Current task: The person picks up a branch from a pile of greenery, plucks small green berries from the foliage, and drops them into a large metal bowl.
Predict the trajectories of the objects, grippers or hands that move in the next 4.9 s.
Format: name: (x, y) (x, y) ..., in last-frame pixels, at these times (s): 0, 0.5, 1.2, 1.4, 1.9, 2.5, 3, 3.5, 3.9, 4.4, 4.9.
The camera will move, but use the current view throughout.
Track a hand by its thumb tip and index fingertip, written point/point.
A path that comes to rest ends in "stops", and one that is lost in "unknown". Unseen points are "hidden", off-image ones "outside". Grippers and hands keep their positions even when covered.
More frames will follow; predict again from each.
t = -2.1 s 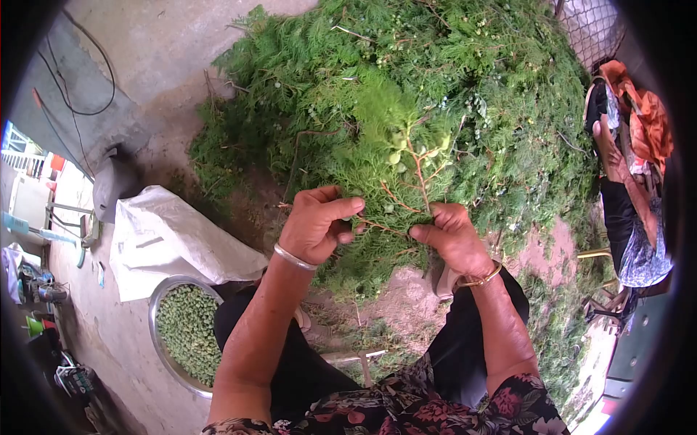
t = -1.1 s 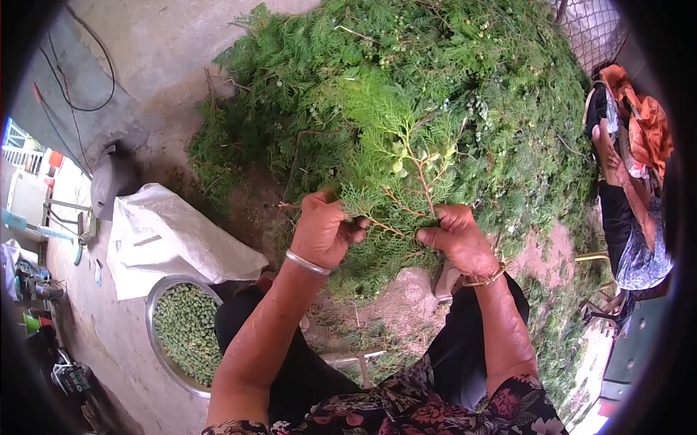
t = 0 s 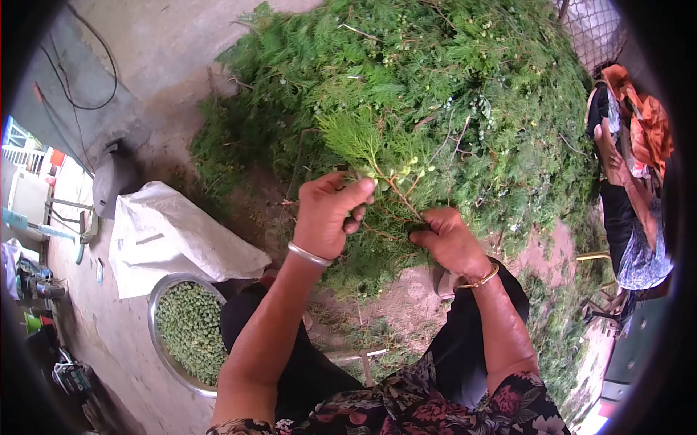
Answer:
green cypress sprig: (383, 179) (466, 177) (401, 192) (406, 184) (412, 189) (411, 197) (440, 189) (421, 160) (413, 182) (403, 205) (398, 253)
handful of green berries: (299, 193) (333, 204) (394, 218) (395, 224) (395, 229) (394, 240) (398, 222) (377, 207) (393, 213) (368, 211) hidden
left hand: (367, 178)/(368, 184) (333, 179)/(349, 183) (385, 188)/(404, 203) (397, 196)/(407, 202) (402, 209)/(409, 209) (401, 225)/(406, 219) (388, 202)/(406, 213) (352, 184)/(382, 185) (369, 193)/(399, 193) (368, 193)/(372, 188) (157, 330)/(155, 318)
right hand: (413, 235)/(425, 236) (455, 202)/(460, 194) (409, 226)/(412, 212) (413, 222)/(414, 216) (419, 226)/(420, 220) (421, 229)/(423, 225) (429, 226)/(434, 211) (395, 237)/(405, 222) (392, 236)/(399, 228) (416, 235)/(419, 228) (440, 289)/(439, 271)

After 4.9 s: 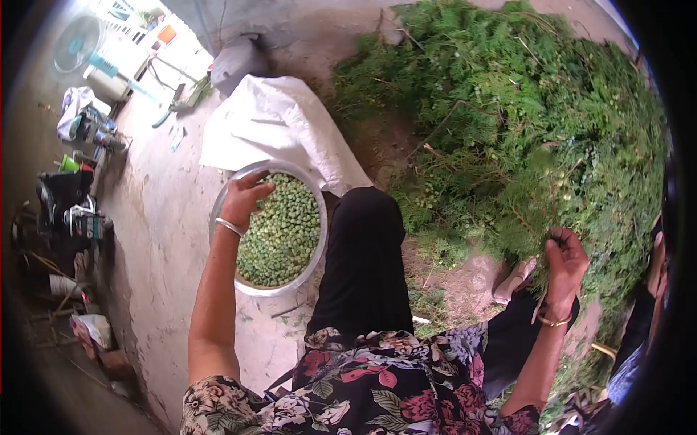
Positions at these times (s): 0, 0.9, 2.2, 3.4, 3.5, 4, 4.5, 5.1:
green cypress sprig: (534, 207) (501, 256) (464, 294) (452, 302) (457, 305) (456, 308) (456, 300) (449, 311)
left hand: (272, 185)/(268, 177) (468, 289)/(453, 290) (426, 330)/(425, 325) (423, 329)/(427, 327) (423, 328)/(426, 326) (426, 334)/(428, 329) (422, 331)/(413, 330) (421, 330)/(414, 329)
right hand: (550, 245)/(553, 232) (431, 345)/(445, 326) (439, 327)/(444, 318) (495, 320)/(492, 308) (471, 313)/(476, 303) (501, 308)/(499, 307) (452, 308)/(461, 298) (456, 317)/(466, 305)

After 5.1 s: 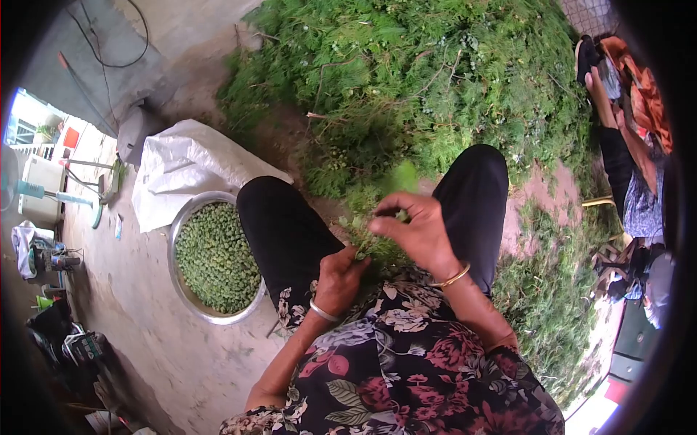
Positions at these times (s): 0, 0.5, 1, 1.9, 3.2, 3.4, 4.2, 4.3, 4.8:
green cypress sprig: (372, 226) (381, 233) (382, 239) (379, 232) (358, 237) (365, 241) (368, 239) (373, 239) (378, 236)
handful of green berries: hidden (416, 191) hidden hidden hidden (376, 233) (390, 222) (392, 222) hidden
right hand: (373, 224)/(376, 208) (407, 163)/(408, 172) (387, 219)/(369, 214) (384, 216)/(378, 207) (369, 228)/(369, 222) (371, 238)/(367, 227) (382, 226)/(379, 215) (388, 218)/(386, 207) (400, 186)/(393, 187)

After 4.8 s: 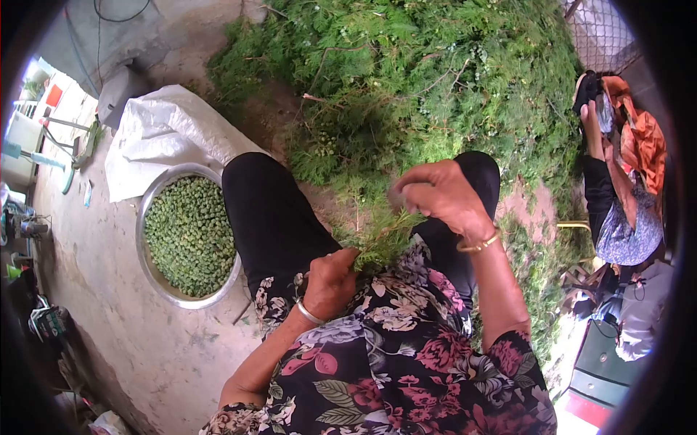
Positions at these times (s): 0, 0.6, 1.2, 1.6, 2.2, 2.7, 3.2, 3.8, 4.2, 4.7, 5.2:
green cypress sprig: (376, 231) (374, 236) (384, 250) (384, 231) (358, 216) (374, 225) (373, 240) (373, 227) (376, 224) (379, 229) (388, 238)
left hand: (354, 267)/(357, 254) (356, 273)/(366, 255) (366, 272)/(369, 258) (360, 265)/(360, 252) (338, 255)/(339, 246) (341, 260)/(346, 260) (344, 270)/(345, 272) (339, 264)/(342, 261) (343, 262)/(345, 263) (347, 259)/(351, 260) (350, 269)/(351, 272)
right hand: (412, 183)/(403, 183) (391, 217)/(382, 213) (396, 242)/(389, 239) (455, 154)/(443, 148) (381, 98)/(357, 99) (380, 223)/(376, 214) (396, 233)/(389, 218) (387, 244)/(376, 231) (373, 237)/(357, 220) (375, 243)/(380, 223) (419, 235)/(411, 231)

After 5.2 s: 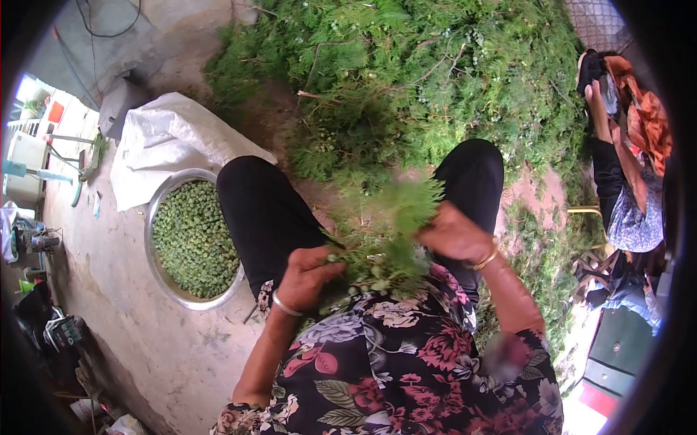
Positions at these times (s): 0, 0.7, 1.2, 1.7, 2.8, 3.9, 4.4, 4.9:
green cypress sprig: (381, 234) (350, 191) (359, 210) (343, 201) (346, 207) (335, 210) (328, 207) (324, 205)
left hand: (345, 267)/(346, 270) (345, 236)/(334, 202) (348, 239)/(348, 232) (324, 220)/(328, 230) (324, 257)/(322, 218) (326, 232)/(322, 230) (331, 236)/(323, 230) (319, 223)/(318, 232)
right hand: (413, 230)/(406, 226) (369, 225)/(368, 233) (355, 228)/(358, 240) (368, 249)/(359, 249) (331, 250)/(328, 244) (355, 219)/(357, 218) (354, 242)/(361, 231) (391, 208)/(386, 209)

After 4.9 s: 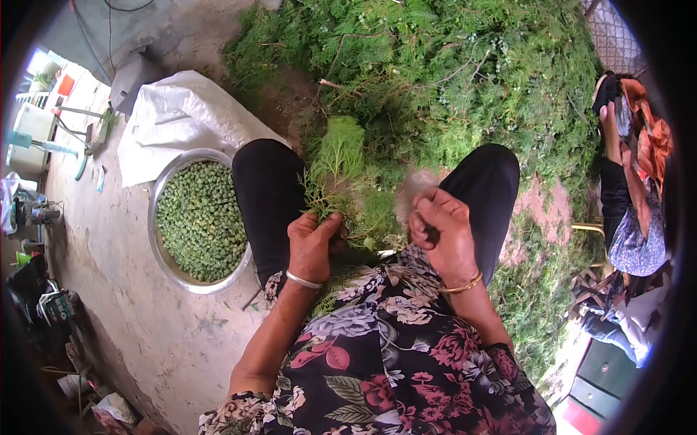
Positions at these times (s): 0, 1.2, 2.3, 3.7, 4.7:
left hand: (340, 213)/(338, 223) (334, 209)/(333, 221) (335, 208)/(332, 209) stops
right hand: (419, 205)/(413, 205) (441, 205)/(422, 203) (406, 218)/(406, 206) (368, 213)/(375, 209) (354, 246)/(361, 226)

